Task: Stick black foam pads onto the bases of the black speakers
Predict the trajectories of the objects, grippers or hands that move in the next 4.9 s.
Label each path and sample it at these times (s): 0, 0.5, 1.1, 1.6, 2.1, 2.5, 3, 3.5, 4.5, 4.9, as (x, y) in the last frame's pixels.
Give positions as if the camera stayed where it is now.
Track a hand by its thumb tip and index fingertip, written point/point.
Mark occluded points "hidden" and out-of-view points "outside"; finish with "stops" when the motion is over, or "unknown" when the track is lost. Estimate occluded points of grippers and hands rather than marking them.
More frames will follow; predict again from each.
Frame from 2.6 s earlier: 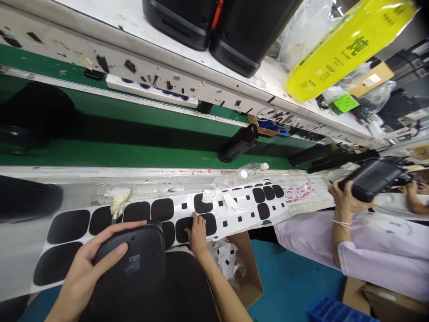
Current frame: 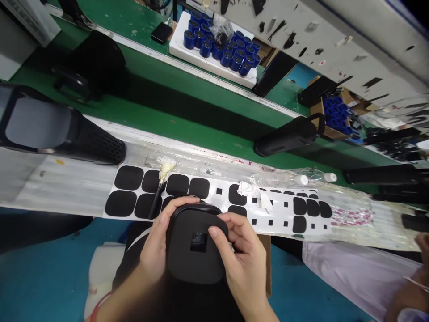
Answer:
black speaker with handle: (191, 240) (192, 241) (193, 243) (195, 243) (197, 243) (195, 243) (196, 237) (193, 235) (193, 231) (194, 231)
black foam pad with square cutout: (197, 246) (198, 244) (199, 244) (201, 246) (202, 250) (275, 277) (201, 242) (200, 238) (200, 235) (200, 233)
left hand: (166, 207)/(194, 201) (172, 219)/(192, 201) (177, 247)/(190, 197) (180, 247)/(192, 197) (169, 222)/(193, 206) (167, 214)/(187, 207) (151, 215)/(191, 201) (152, 212)/(190, 198) (181, 221)/(191, 196) (182, 240)/(190, 196)
right hand: (213, 225)/(215, 221) (213, 226)/(216, 221) (211, 227)/(214, 221) (215, 228)/(218, 224) (215, 232)/(218, 228) (275, 243)/(287, 246) (214, 225)/(218, 220) (213, 221)/(216, 217) (212, 220)/(215, 214) (212, 219)/(214, 213)

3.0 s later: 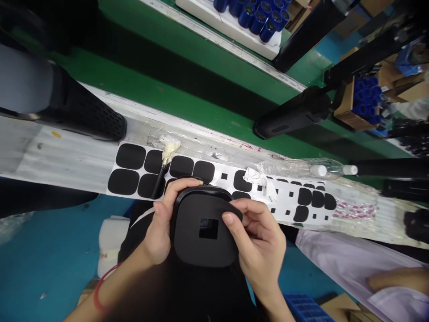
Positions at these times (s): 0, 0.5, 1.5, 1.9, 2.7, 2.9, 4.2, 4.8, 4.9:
black speaker with handle: (203, 225) (200, 223) (201, 219) (201, 218) (200, 223) (202, 222) hidden (212, 222) (212, 223)
black foam pad with square cutout: (208, 230) (206, 225) (206, 221) (206, 219) (206, 222) (207, 222) (212, 222) (203, 232) (200, 235)
left hand: (152, 198)/(197, 186) (154, 195)/(197, 182) (187, 207)/(198, 180) (188, 228)/(197, 180) (195, 214)/(196, 185) (197, 211)/(198, 184) unknown
right hand: (223, 214)/(229, 208) (222, 209)/(226, 205) (221, 207)/(226, 202) (221, 206)/(224, 200) (217, 220)/(221, 206) (217, 221)/(221, 208) (228, 213)/(224, 198) (231, 266)/(205, 256) (223, 266)/(203, 263)

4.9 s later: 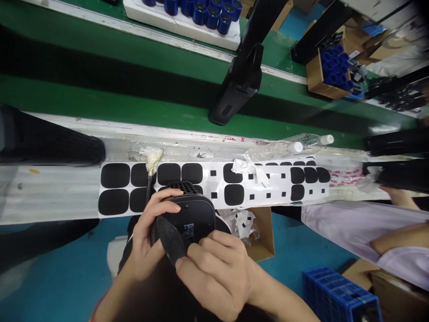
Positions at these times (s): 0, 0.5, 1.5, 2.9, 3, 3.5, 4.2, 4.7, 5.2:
black speaker with handle: (187, 225) (164, 207) (168, 216) (167, 211) (167, 210) (172, 214) (175, 212) stops
black foam pad with square cutout: (172, 240) (173, 233) (175, 220) (174, 215) (174, 215) (174, 216) (176, 211) stops
left hand: (170, 229)/(179, 212) (94, 204)/(153, 182) (153, 231)/(159, 193) (151, 225)/(160, 191) (152, 225)/(160, 191) (162, 244)/(161, 189) (177, 239)/(160, 179) (177, 232)/(160, 179) (176, 228)/(158, 178)

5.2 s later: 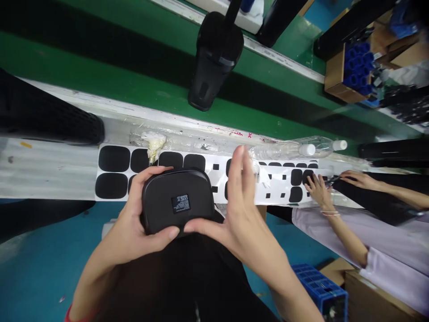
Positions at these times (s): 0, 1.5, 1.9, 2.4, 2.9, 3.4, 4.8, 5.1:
black speaker with handle: (178, 204) (183, 221) (182, 223) (185, 226) (185, 226) (186, 227) (199, 206) (210, 196)
black foam pad with square cutout: (179, 203) (184, 222) (183, 225) (186, 228) (185, 227) (187, 227) hidden hidden
left hand: (178, 222)/(162, 167) (192, 206)/(181, 187) (187, 197)/(185, 186) (183, 194)/(189, 189) (175, 189)/(188, 187) (183, 192)/(188, 187) (173, 187)/(193, 167) (201, 198)/(203, 171)
right hand: (182, 226)/(223, 149) (200, 192)/(186, 183) (186, 202)/(186, 185) (187, 198)/(187, 191) (204, 209)/(191, 178) (204, 190)/(187, 184) (211, 251)/(229, 170) (229, 267)/(241, 162)

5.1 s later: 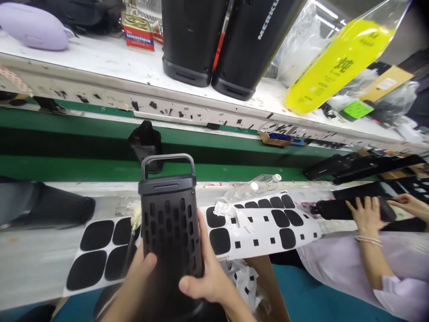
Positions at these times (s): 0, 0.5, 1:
black speaker with handle: (171, 237) (177, 226) (170, 224)
left hand: (159, 236)/(171, 222) (174, 252)/(155, 210) (170, 241)/(150, 212)
right hand: (177, 286)/(195, 208) (213, 218)/(215, 192) (186, 228)/(208, 195)

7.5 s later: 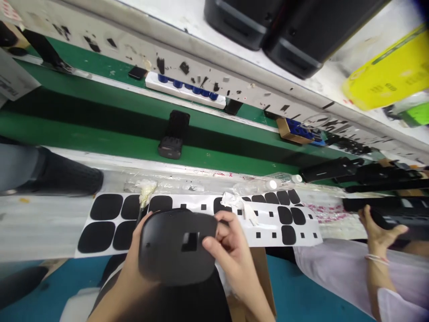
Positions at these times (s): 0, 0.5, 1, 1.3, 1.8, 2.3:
black speaker with handle: (172, 244) (177, 249) (172, 236) (175, 235) (171, 234) (169, 242)
black foam pad with square cutout: (180, 247) (182, 258) (174, 264) (174, 266) (183, 263) (179, 258)
right hand: (206, 234)/(213, 220) (196, 235)/(201, 231) (185, 245)/(188, 241) (184, 246)/(187, 243) (198, 231)/(207, 237) (194, 233)/(202, 235)

